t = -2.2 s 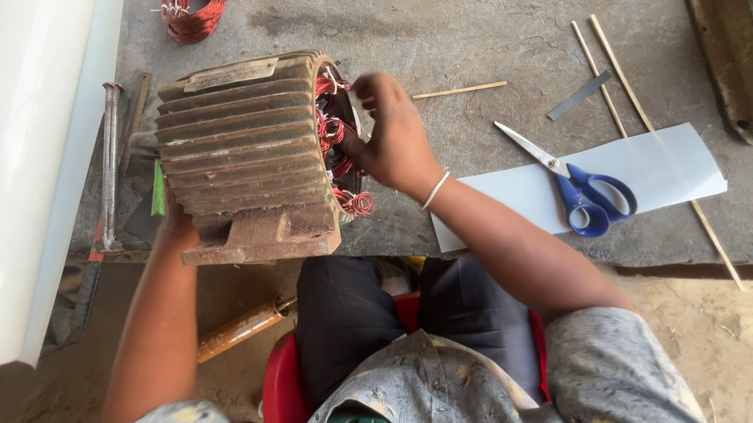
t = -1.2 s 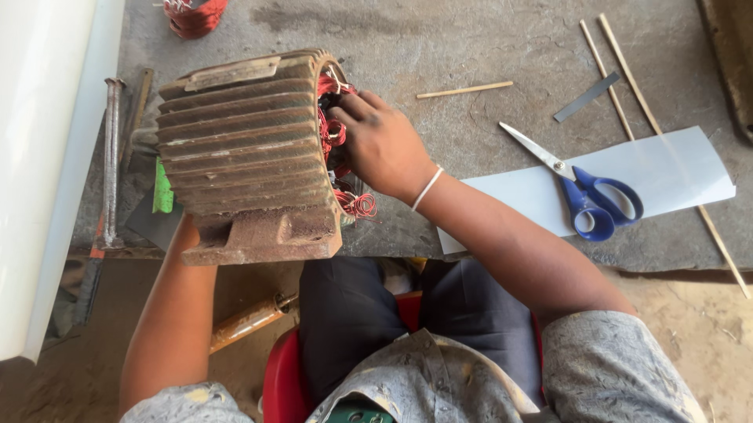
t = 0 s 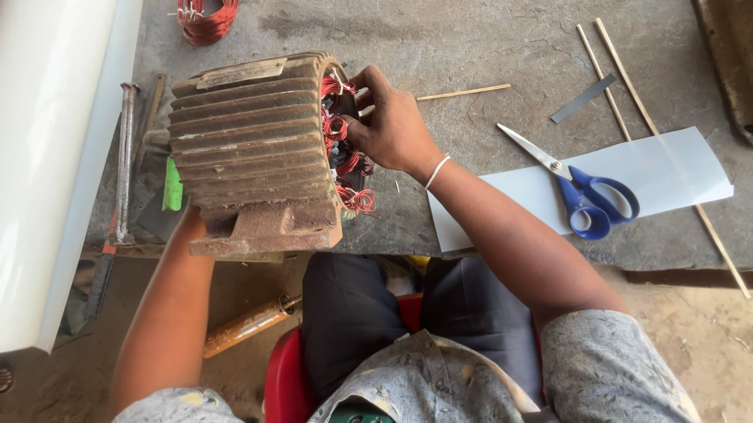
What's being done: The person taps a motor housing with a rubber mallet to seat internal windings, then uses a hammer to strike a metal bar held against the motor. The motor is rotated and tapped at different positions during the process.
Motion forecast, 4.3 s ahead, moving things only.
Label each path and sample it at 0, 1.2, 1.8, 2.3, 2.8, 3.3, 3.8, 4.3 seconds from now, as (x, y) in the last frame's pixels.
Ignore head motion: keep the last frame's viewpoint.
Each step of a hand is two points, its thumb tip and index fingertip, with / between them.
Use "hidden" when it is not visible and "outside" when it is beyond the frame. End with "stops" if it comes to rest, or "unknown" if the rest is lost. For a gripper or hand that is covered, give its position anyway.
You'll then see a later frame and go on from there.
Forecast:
ribbed motor housing with copper windings: (258, 156) (255, 157) (262, 158) (275, 155) (296, 149) (272, 155) (278, 150) (263, 158)
steel rod with flattened head: (126, 165) (126, 165) (126, 165) (126, 165) (126, 165) (131, 131) (146, 147) (133, 147)
left hand: (265, 136)/(267, 115) (271, 145)/(270, 120) (275, 145)/(271, 118) (258, 169)/(253, 140) (311, 139)/(309, 123) (156, 121)/(138, 114) (184, 157)/(172, 134) (232, 140)/(168, 93)
right hand: (345, 122)/(355, 88) (336, 122)/(359, 81) (343, 131)/(358, 88) (362, 145)/(364, 84) (381, 139)/(377, 105) (435, 73)/(434, 64) (431, 66)/(443, 63) (432, 60)/(439, 53)

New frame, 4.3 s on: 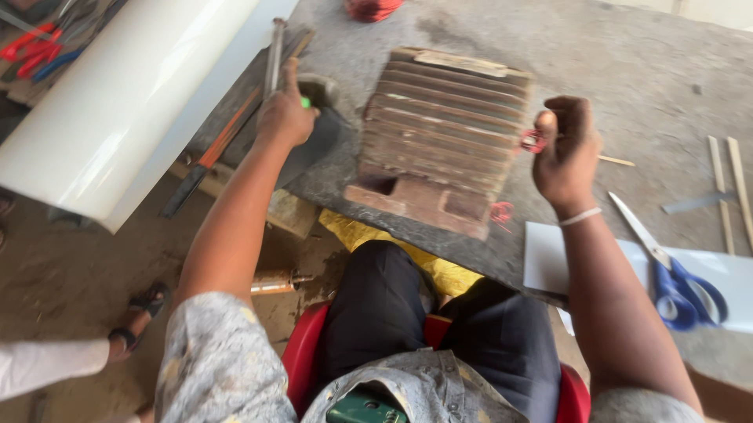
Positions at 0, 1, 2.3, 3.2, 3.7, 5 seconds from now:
ribbed motor housing with copper windings: (441, 139) (441, 139) (391, 155) (387, 157) (385, 159) (375, 157)
rubber mallet with green handle: (309, 98) (568, 204) (519, 200) (538, 202) (535, 196) (525, 158)
left hand: (320, 109)/(286, 45) (280, 71)/(329, 53) (375, 115)/(387, 112) (376, 121)/(385, 116) (380, 125)/(389, 119) (345, 127)/(354, 126)
right hand: (545, 114)/(549, 110) (555, 216)/(524, 206) (504, 229)/(491, 219) (490, 231)/(468, 243) (486, 236)/(475, 242) (490, 194)/(480, 204)

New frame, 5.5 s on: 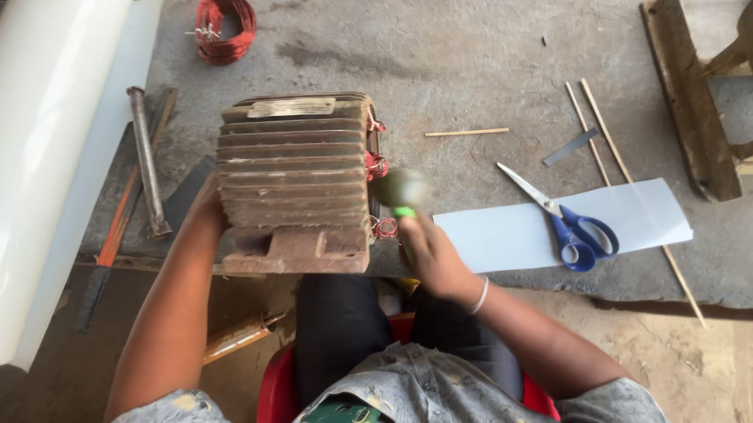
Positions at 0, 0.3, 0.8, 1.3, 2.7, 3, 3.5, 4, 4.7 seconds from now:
ribbed motor housing with copper windings: (296, 182) (311, 166) (347, 166) (391, 144) (456, 136) (450, 137) (442, 142) (444, 138) (451, 134)
rubber mallet with green handle: (402, 197) (415, 153) (562, 211) (242, 303) (302, 189) (322, 205) (275, 184) (352, 176) (342, 163)
left hand: (257, 156)/(266, 158) (280, 144)/(291, 145) (304, 185)/(296, 163) (275, 312)/(285, 288) (300, 196)/(326, 198) (322, 221)/(351, 219) (278, 201)/(264, 181) (348, 198)/(328, 174) (342, 183)/(331, 163)
right hand: (423, 224)/(416, 240) (426, 180)/(412, 195) (553, 242)/(512, 244) (392, 308)/(396, 309) (483, 104)/(493, 119) (483, 99)/(492, 114) (472, 99)/(481, 110) stops

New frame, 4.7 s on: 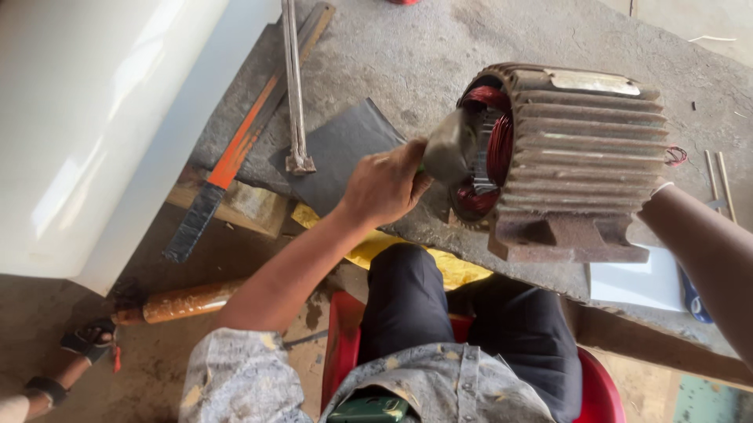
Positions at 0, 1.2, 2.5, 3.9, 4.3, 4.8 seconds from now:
ribbed motor housing with copper windings: (562, 159) (558, 159) (570, 179) (547, 144) (548, 141) (553, 140)
rubber mallet with green handle: (445, 150) (422, 164) (436, 151) (354, 154) (396, 135) (442, 153)
left hand: (438, 171)/(429, 147) (417, 195)/(414, 172) (418, 147)/(411, 123) (375, 173)/(403, 179) (395, 145)/(415, 167) (422, 174)/(408, 149)
right hand: (568, 130)/(566, 139) (569, 129)/(566, 134) (575, 143)/(572, 141) (553, 123)/(549, 116) (552, 122)/(547, 115) (552, 117)/(546, 108)

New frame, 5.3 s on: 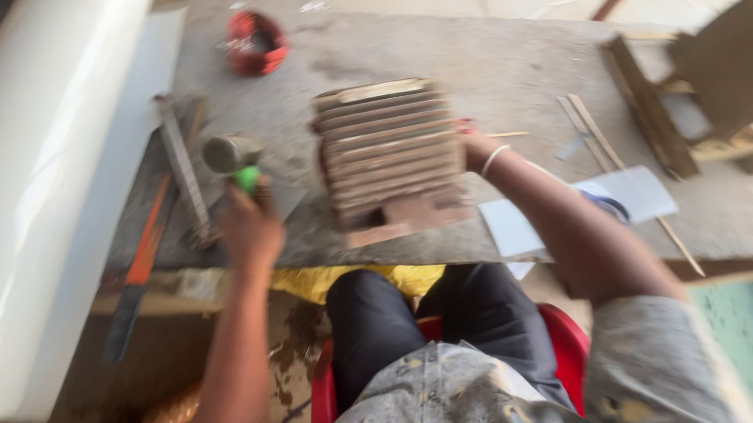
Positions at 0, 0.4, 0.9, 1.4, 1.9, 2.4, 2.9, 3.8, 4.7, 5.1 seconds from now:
ribbed motor housing with copper windings: (391, 159) (370, 164) (406, 143) (423, 133) (413, 138) (412, 131) (426, 135) stops
steel rod with flattened head: (184, 172) (184, 172) (184, 172) (184, 172) (184, 172) (184, 172) (184, 172) (184, 172) (118, 185) (290, 300)
long orange metal blade with black taped grip: (156, 226) (156, 226) (156, 226) (156, 226) (156, 226) (156, 226) (156, 226) (98, 307) (92, 174) (276, 298)
left hand: (265, 181)/(239, 178) (245, 152)/(223, 135) (310, 138)/(313, 116) (379, 211)/(321, 159) (364, 203)/(305, 172) (378, 204)/(297, 177) (390, 181)/(324, 159) (132, 368)/(87, 383) (111, 182)/(98, 204) (296, 393)/(295, 382)
right hand: (416, 147)/(406, 131) (462, 187)/(460, 139) (488, 107)/(500, 56) (590, 153)/(574, 112) (460, 304)/(468, 280) (454, 190)/(464, 157) (495, 194)/(519, 162) (415, 298)/(414, 276) (406, 296)/(404, 286) (343, 417)/(295, 375)

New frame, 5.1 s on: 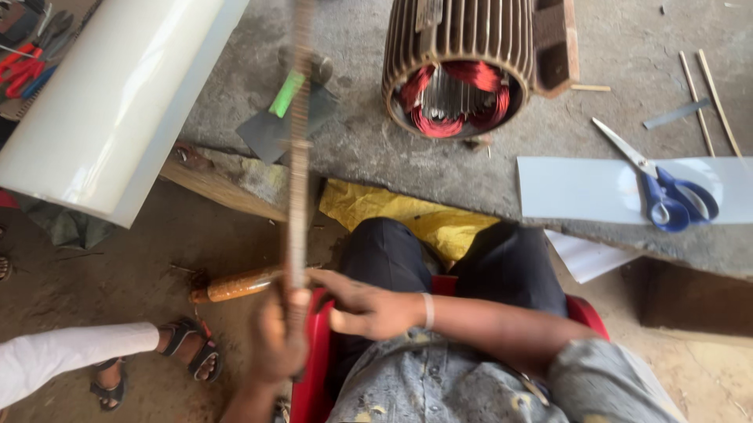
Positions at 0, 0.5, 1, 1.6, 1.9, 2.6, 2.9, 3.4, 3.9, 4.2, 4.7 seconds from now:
steel rod with flattened head: (298, 194) (430, 280) (542, 229) (547, 216) (540, 218) (533, 178) (509, 192) (514, 197) (471, 196) (532, 175) (477, 179)
long orange metal blade with black taped grip: (299, 200) (382, 233) (383, 228) (437, 223) (434, 226) (424, 228) (439, 237) (422, 238) (422, 207) (423, 200) (427, 182)
left hand: (302, 289)/(307, 283) (327, 326)/(306, 317) (356, 299)/(364, 313) (434, 279)/(445, 290) (432, 284)/(444, 296) (411, 280)/(425, 299) (423, 300)/(437, 316) (411, 299)/(428, 315) (410, 259)/(422, 276) (409, 248)/(422, 264) (419, 222)/(430, 238)
right hand: (331, 320)/(306, 275) (372, 299)/(359, 283) (510, 252)/(497, 240) (529, 245)/(514, 228) (526, 245)/(513, 227) (510, 216)/(531, 178) (504, 224)/(519, 187) (507, 228)/(528, 189) (477, 224)/(487, 185) (501, 219)/(527, 176) (496, 215)/(506, 174)

